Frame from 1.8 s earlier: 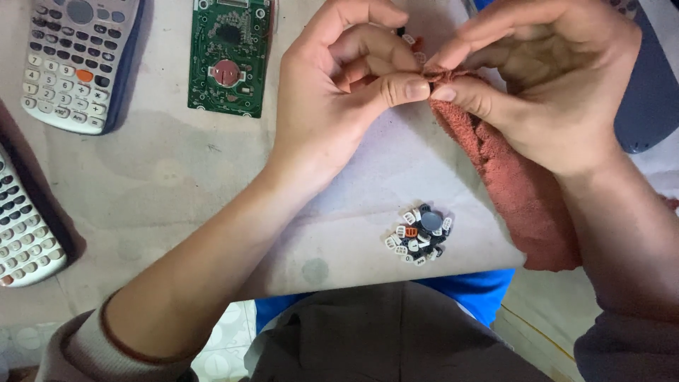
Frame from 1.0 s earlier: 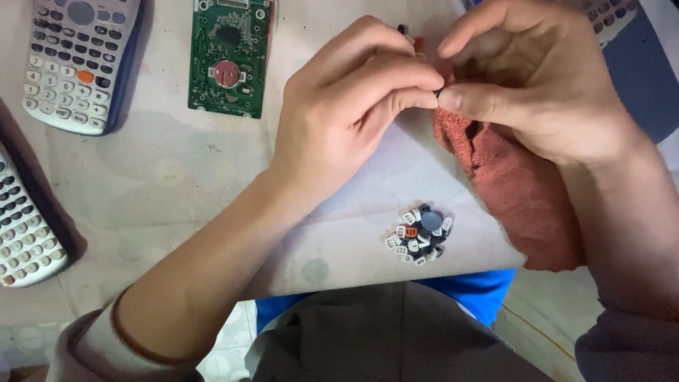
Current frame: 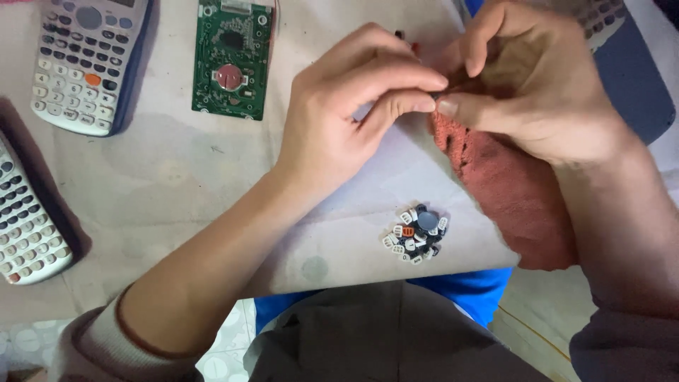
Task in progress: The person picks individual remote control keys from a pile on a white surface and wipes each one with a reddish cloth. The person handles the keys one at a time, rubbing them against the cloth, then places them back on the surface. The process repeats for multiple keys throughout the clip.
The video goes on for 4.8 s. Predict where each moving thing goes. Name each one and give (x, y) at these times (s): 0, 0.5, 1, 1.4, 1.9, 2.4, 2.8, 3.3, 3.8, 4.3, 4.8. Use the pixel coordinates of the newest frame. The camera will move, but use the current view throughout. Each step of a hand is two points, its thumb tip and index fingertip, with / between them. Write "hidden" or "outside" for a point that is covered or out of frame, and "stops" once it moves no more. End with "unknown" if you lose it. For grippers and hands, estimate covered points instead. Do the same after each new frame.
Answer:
small black key: (436, 97) (436, 88) (444, 155) (435, 196) stops
small black key: hidden hidden (369, 64) (369, 64) (372, 61) (414, 73) (418, 85) (420, 106) (426, 93) (429, 90) (429, 85)
left hand: (436, 89)/(441, 80) (440, 90)/(436, 84) (448, 150)/(438, 151) (439, 144)/(454, 147) (361, 62)/(385, 22) (408, 80)/outside (419, 84)/(382, 6) (413, 107)/(427, 27) (431, 87)/(397, 16) (430, 84)/(405, 11) (433, 80)/(403, 14)
right hand: (434, 106)/(475, 75) (478, 38)/(495, 39) (467, 45)/(470, 33) (462, 49)/(469, 27) (441, 61)/(454, 35) (422, 82)/(438, 44) (423, 92)/(431, 54) (420, 113)/(418, 69) (435, 102)/(440, 50) (436, 95)/(443, 47) (437, 91)/(446, 35)

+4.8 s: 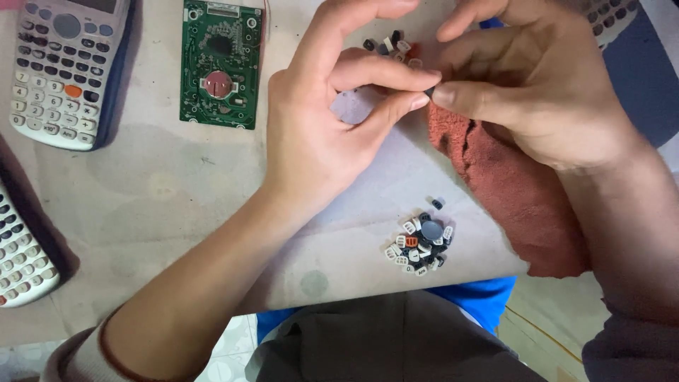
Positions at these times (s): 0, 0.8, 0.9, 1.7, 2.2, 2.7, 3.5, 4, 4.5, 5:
small black key: (430, 92) (449, 195) (451, 202) (433, 216) stops
small blue-gray key: (382, 51) (382, 51) (382, 51) (416, 83) (426, 95) (431, 90) (431, 96) (429, 90) (420, 83) (424, 88)
left hand: (433, 86)/(400, 16) (443, 192)/(467, 193) (444, 202)/(466, 202) (419, 90)/(406, 42) (426, 87)/outside (428, 88)/outside (429, 94)/(393, 12) (430, 90)/(405, 17) (420, 82)/(375, 3) (419, 83)/(395, 8)
right hand: (437, 96)/(446, 37) (466, 41)/(497, 66) (465, 47)/(470, 43) (430, 94)/(444, 38) (434, 97)/(439, 44) (442, 95)/(436, 42) (439, 102)/(430, 47) (440, 99)/(433, 47) (435, 86)/(441, 33) (432, 99)/(438, 41)

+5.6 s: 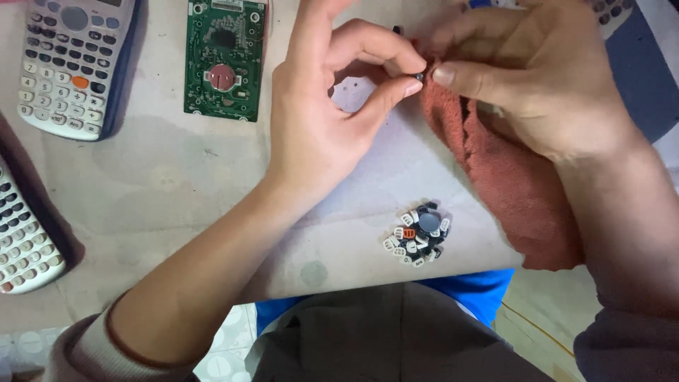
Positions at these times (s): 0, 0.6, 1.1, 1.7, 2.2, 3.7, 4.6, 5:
small blue-gray key: (420, 77) (417, 75) (418, 74) (414, 77) (420, 82) (413, 79) (417, 87) (421, 106)
left hand: (418, 76)/outside (416, 76)/outside (416, 78)/outside (417, 74)/outside (420, 81)/outside (414, 84)/outside (413, 88)/outside (422, 110)/(419, 10)
right hand: (434, 77)/(426, 49) (414, 85)/(437, 55) (422, 78)/(458, 17) (423, 81)/(442, 15) (430, 89)/(434, 27) (434, 81)/(447, 17) (437, 90)/(429, 21) (431, 110)/(424, 45)

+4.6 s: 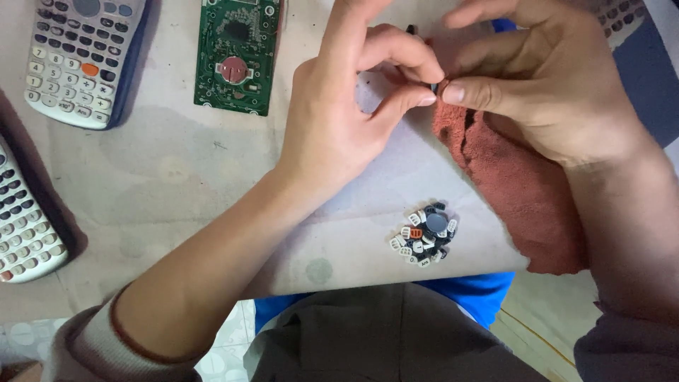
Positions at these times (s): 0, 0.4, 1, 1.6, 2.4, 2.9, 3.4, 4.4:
small blue-gray key: (435, 89) (439, 107) (442, 105) (416, 205) stops
small black key: hidden hidden (386, 40) (404, 55) (429, 75) (427, 84) (434, 100) (432, 96)
left hand: (428, 90)/outside (437, 112)/(442, 12) (446, 112)/(452, 96) (391, 60)/(427, 45) (427, 83)/(432, 3) (436, 93)/(428, 22) (435, 105)/(449, 35) (431, 102)/(447, 29)
right hand: (452, 93)/(446, 24) (446, 113)/(440, 48) (476, 50)/(471, 54) (465, 52)/(473, 12) (436, 85)/(454, 30) (436, 92)/(450, 29) (437, 103)/(443, 50) (437, 106)/(444, 41)

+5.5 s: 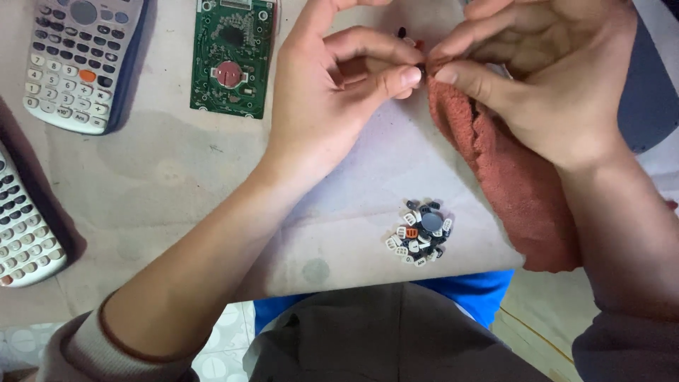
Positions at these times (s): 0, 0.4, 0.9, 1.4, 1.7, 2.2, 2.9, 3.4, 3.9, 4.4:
left hand: (424, 75)/(391, 5) (422, 76)/(392, 20) (419, 70)/(378, 1) (426, 79)/(395, 11) (424, 75)/(389, 12) (428, 80)/(392, 15) (426, 73)/outside (424, 71)/(392, 22) (414, 67)/(385, 7) (412, 65)/(382, 17)
right hand: (431, 71)/(465, 20) (418, 97)/(459, 33) (435, 64)/(467, 34) (428, 74)/(457, 30) (428, 71)/(462, 27) (427, 80)/(459, 35) (425, 85)/(461, 13) (424, 83)/(449, 54) (444, 56)/(464, 33) (458, 51)/(468, 27)

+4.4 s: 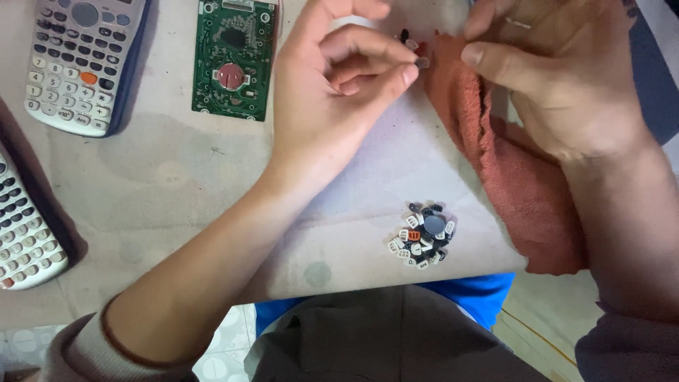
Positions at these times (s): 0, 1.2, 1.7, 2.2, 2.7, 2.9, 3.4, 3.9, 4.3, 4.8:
reddish cloth: (518, 175) (521, 188) (523, 182) (527, 175) (528, 173) (529, 173) (520, 179) (514, 178) (515, 182) (525, 191)
small black key: (416, 65) (438, 96) (441, 95) (422, 78) (432, 202) stops
small white key: hidden hidden hidden hidden (394, 58) (394, 58) (391, 66) (399, 52) (417, 77) (431, 105)
left hand: (416, 68)/(385, 20) (435, 88)/(427, 7) (451, 94)/(436, 26) (420, 85)/(404, 26) (448, 178)/(464, 159) (401, 81)/(416, 52) (377, 83)/(407, 34) (412, 63)/(398, 28) (431, 93)/(424, 9) (450, 114)/(447, 47)
right hand: (461, 53)/(471, 30) (444, 109)/(437, 48) (472, 73)/(444, 40) (478, 47)/(484, 11) (482, 44)/(478, 20) (470, 43)/(485, 24) (450, 55)/(463, 29) (436, 68)/(456, 32) (429, 85)/(448, 36) (444, 116)/(427, 57)

